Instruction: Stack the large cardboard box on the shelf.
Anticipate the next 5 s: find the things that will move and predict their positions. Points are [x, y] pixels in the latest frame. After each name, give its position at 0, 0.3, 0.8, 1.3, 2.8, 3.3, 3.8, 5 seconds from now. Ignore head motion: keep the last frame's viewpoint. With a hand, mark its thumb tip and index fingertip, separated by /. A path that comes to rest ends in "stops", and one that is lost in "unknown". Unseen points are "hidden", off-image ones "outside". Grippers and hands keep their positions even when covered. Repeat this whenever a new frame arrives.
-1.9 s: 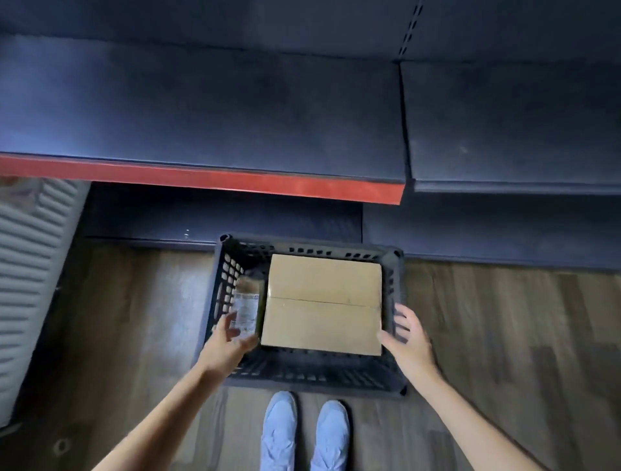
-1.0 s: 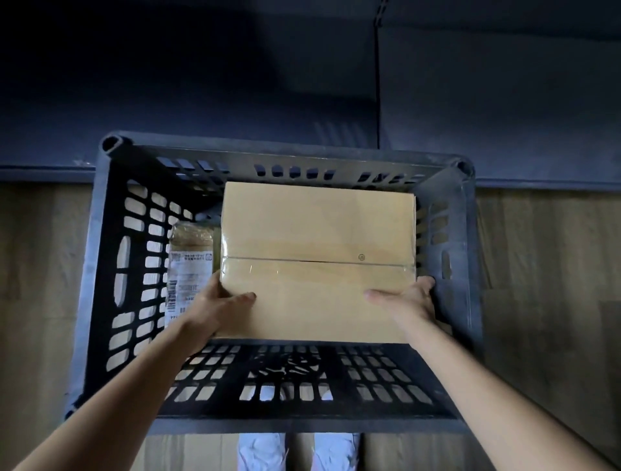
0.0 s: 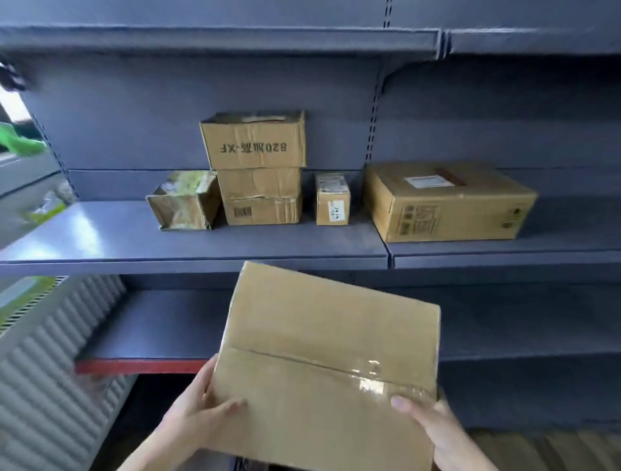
large PICO cardboard box: [325, 371] [320, 262] [303, 165] [336, 161] [417, 168] hidden hidden [332, 201]
left hand: [248, 411]/[238, 350] [229, 307]/[213, 265] [202, 213]/[197, 174] [246, 196]/[234, 152] [315, 23]/outside unknown
right hand: [381, 410]/[388, 375] [407, 327]/[394, 284] [388, 228]/[426, 148] [398, 224]/[440, 160] [456, 278]/[484, 250] unknown

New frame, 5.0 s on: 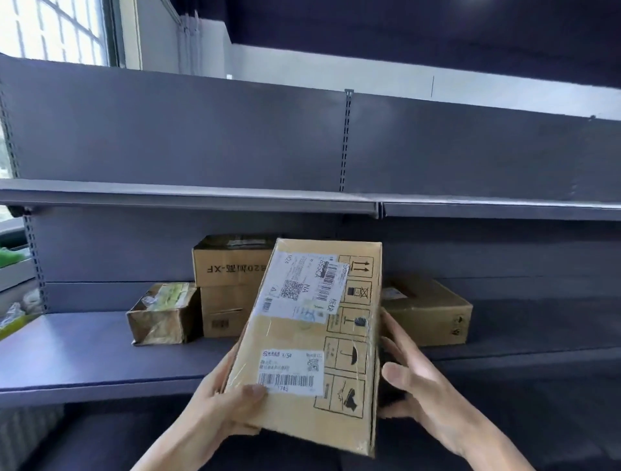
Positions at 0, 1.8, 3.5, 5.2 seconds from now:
large PICO cardboard box: [309, 340] hidden [270, 393] hidden

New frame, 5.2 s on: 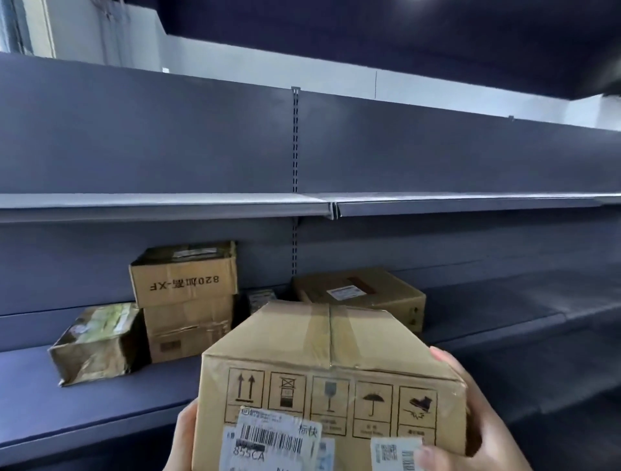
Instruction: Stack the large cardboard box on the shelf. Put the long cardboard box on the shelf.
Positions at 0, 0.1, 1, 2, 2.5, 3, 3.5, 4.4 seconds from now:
large PICO cardboard box: hidden hidden [374, 280] [369, 266] [367, 265] [369, 266] [359, 268] [359, 268]

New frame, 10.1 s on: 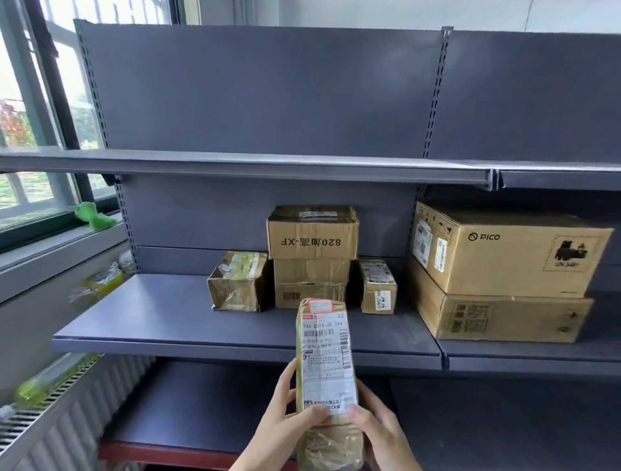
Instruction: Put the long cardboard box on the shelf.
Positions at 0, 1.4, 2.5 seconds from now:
long narrow cardboard box with label: [327, 381] [406, 296] [387, 250]
left hand: [332, 419]/[310, 354] [411, 302]/[385, 289] [386, 248]/[387, 252]
right hand: [342, 417]/[331, 379] [404, 346]/[398, 317] [381, 253]/[381, 247]

